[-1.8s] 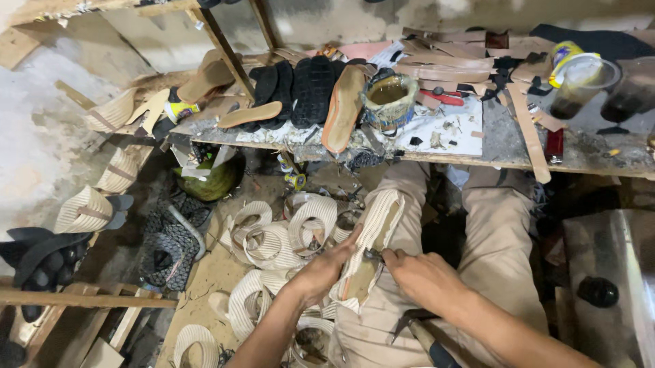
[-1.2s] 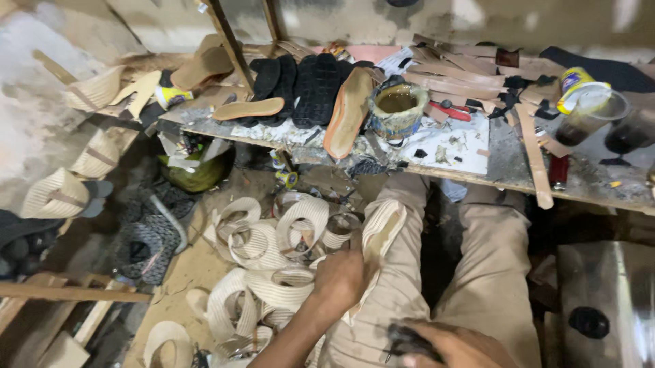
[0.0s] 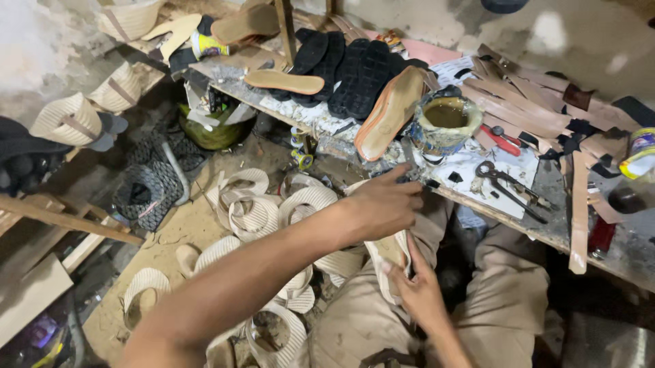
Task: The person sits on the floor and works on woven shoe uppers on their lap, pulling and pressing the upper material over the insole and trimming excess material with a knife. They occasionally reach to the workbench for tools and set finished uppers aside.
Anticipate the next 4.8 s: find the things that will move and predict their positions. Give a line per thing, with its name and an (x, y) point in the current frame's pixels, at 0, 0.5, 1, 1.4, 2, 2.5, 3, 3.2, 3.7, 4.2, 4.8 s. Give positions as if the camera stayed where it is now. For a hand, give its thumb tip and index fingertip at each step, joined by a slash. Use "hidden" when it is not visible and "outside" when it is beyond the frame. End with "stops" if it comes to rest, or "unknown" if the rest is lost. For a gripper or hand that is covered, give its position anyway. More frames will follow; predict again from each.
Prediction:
cream woven shoe on a last: (390, 256) (385, 243) (378, 249) (379, 246) (370, 225) (372, 244) (377, 251) (374, 246) (360, 223) (362, 247) (370, 243)
left hand: (395, 224)/(395, 222) (377, 216)/(371, 198) (376, 221)/(364, 196) (378, 222)/(366, 198) (380, 223)/(362, 206) (367, 219)/(356, 196) (389, 243)/(360, 209) (386, 241)/(353, 206) (378, 233)/(346, 205) (364, 218)/(336, 200) (370, 217)/(334, 201)
right hand: (385, 270)/(404, 235) (393, 262)/(407, 238) (401, 268)/(401, 244) (404, 254)/(408, 244) (389, 276)/(387, 243) (390, 265)/(407, 236) (404, 245)/(403, 242) (398, 248)/(398, 244) (363, 276)/(375, 248) (395, 272)/(395, 241) (406, 283)/(418, 281)

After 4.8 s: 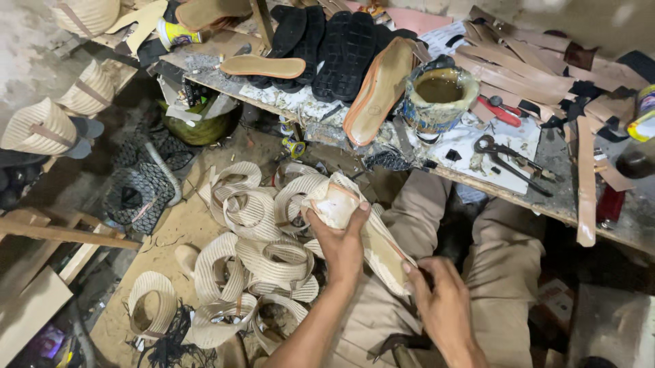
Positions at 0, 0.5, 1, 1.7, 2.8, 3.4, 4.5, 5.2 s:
cream woven shoe on a last: (368, 233) (388, 270) (435, 308) (415, 287) (412, 294) (443, 313) (444, 320) (422, 257)
left hand: (365, 205)/(326, 191) (431, 266)/(434, 210) (408, 335)/(425, 287) (387, 302)/(384, 273) (402, 309)/(393, 258) (414, 307)/(419, 283) (442, 328)/(451, 292) (424, 316)/(425, 252)
right hand: (409, 271)/(421, 268) (431, 282)/(432, 232) (472, 340)/(489, 306) (423, 319)/(437, 283) (416, 301)/(441, 283) (433, 348)/(443, 327) (447, 329)/(463, 317) (504, 337)/(502, 317)

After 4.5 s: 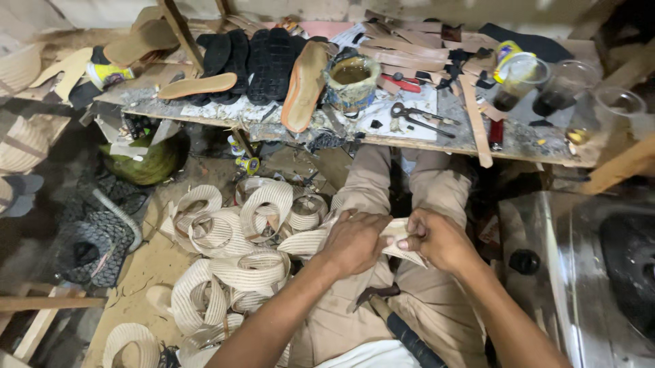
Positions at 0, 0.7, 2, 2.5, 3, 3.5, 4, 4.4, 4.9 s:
cream woven shoe on a last: (397, 238) (361, 181) (320, 179) (325, 184) (331, 199) (333, 196) (329, 196) (333, 190) (320, 190)
left hand: (395, 242)/(395, 213) (370, 219)/(365, 182) (306, 151)/(296, 145) (310, 158)/(301, 153) (316, 174)/(304, 165) (325, 175)/(312, 167) (321, 176)/(309, 164) (333, 187)/(311, 160) (296, 160)/(296, 151)
right hand: (401, 245)/(412, 234) (441, 233)/(439, 223) (337, 69)/(349, 65) (347, 132)/(346, 101) (373, 181)/(376, 157) (370, 237)/(353, 200) (367, 235)/(345, 192) (367, 233)/(356, 196) (381, 232)/(363, 207)

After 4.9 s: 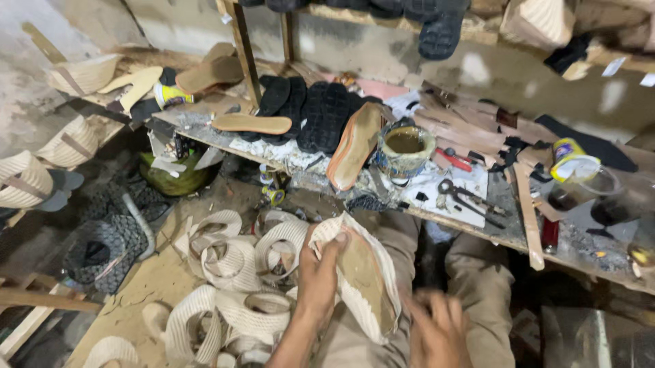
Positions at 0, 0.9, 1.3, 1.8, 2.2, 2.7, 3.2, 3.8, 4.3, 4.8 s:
cream woven shoe on a last: (360, 276) (351, 263) (353, 265) (343, 268) (367, 301) (375, 314) (347, 283) (376, 297) (380, 308) (364, 349)
left hand: (341, 239)/(342, 225) (330, 225)/(333, 221) (325, 216)/(328, 209) (313, 212)/(321, 207) (348, 241)/(359, 239) (368, 264)/(371, 251) (321, 226)/(332, 216) (372, 258)/(373, 242) (373, 263)/(379, 244) (292, 289)/(332, 243)
right hand: (414, 331)/(399, 299) (408, 227)/(390, 208) (420, 276)/(381, 251) (425, 295)/(397, 275) (430, 264)/(400, 231) (429, 273)/(388, 241) (435, 330)/(407, 307) (424, 311)/(394, 275) (431, 333)/(400, 284) (507, 354)/(518, 318)

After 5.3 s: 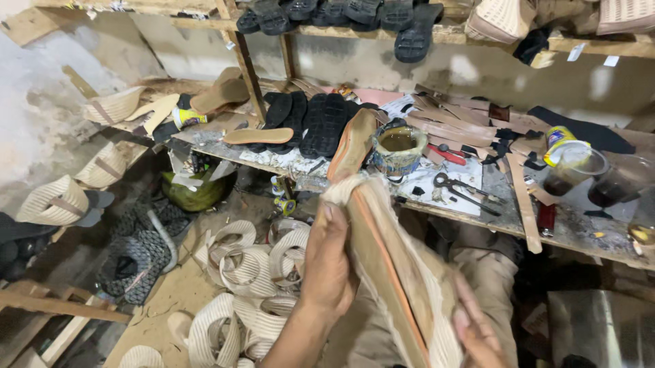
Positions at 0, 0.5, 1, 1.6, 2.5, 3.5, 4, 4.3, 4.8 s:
cream woven shoe on a last: (394, 274) (462, 264) (420, 303) (415, 305) (409, 315) (434, 310) (432, 311) (427, 313) (437, 318)
left hand: (329, 211)/(353, 186) (412, 303)/(429, 243) (383, 305)/(391, 273) (396, 309)/(392, 279) (395, 310)/(389, 280) (383, 298)/(385, 273) (390, 300)/(389, 278) (402, 304)/(393, 282) (397, 299)/(392, 286)
right hand: (468, 307)/(458, 266) (514, 327)/(518, 310) (465, 310)/(462, 301) (426, 312)/(430, 310) (413, 325)/(428, 275) (412, 324)/(408, 310) (421, 319)/(416, 307) (423, 312)/(424, 298) (431, 341)/(432, 333)

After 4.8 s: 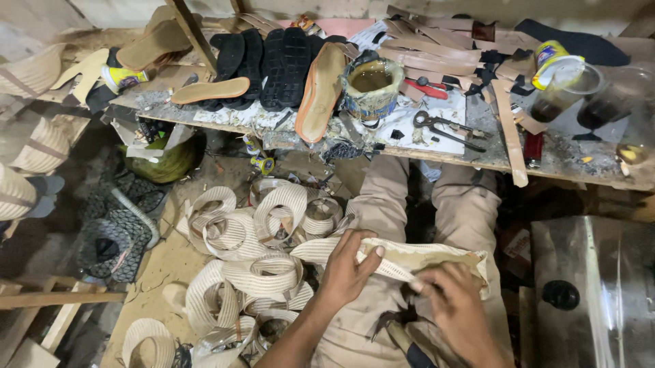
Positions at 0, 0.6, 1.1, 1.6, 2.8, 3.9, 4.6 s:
cream woven shoe on a last: (422, 264) (418, 264) (417, 266) (399, 255) (393, 247) (413, 261) (424, 259)
hammer with black-wrapped handle: (403, 338) (403, 338) (403, 338) hidden (438, 339) (476, 286) outside
left hand: (380, 251)/(375, 238) (397, 265)/(383, 243) (406, 276)/(407, 247) (374, 246)/(372, 226) (364, 265)/(349, 206) (385, 263)/(369, 219) (412, 291)/(433, 232)
right hand: (416, 287)/(417, 279) (423, 276)/(442, 242) (415, 278)/(424, 253) (417, 263)/(427, 241) (422, 323)/(430, 301) (450, 312)/(464, 272) (441, 361)/(444, 332)

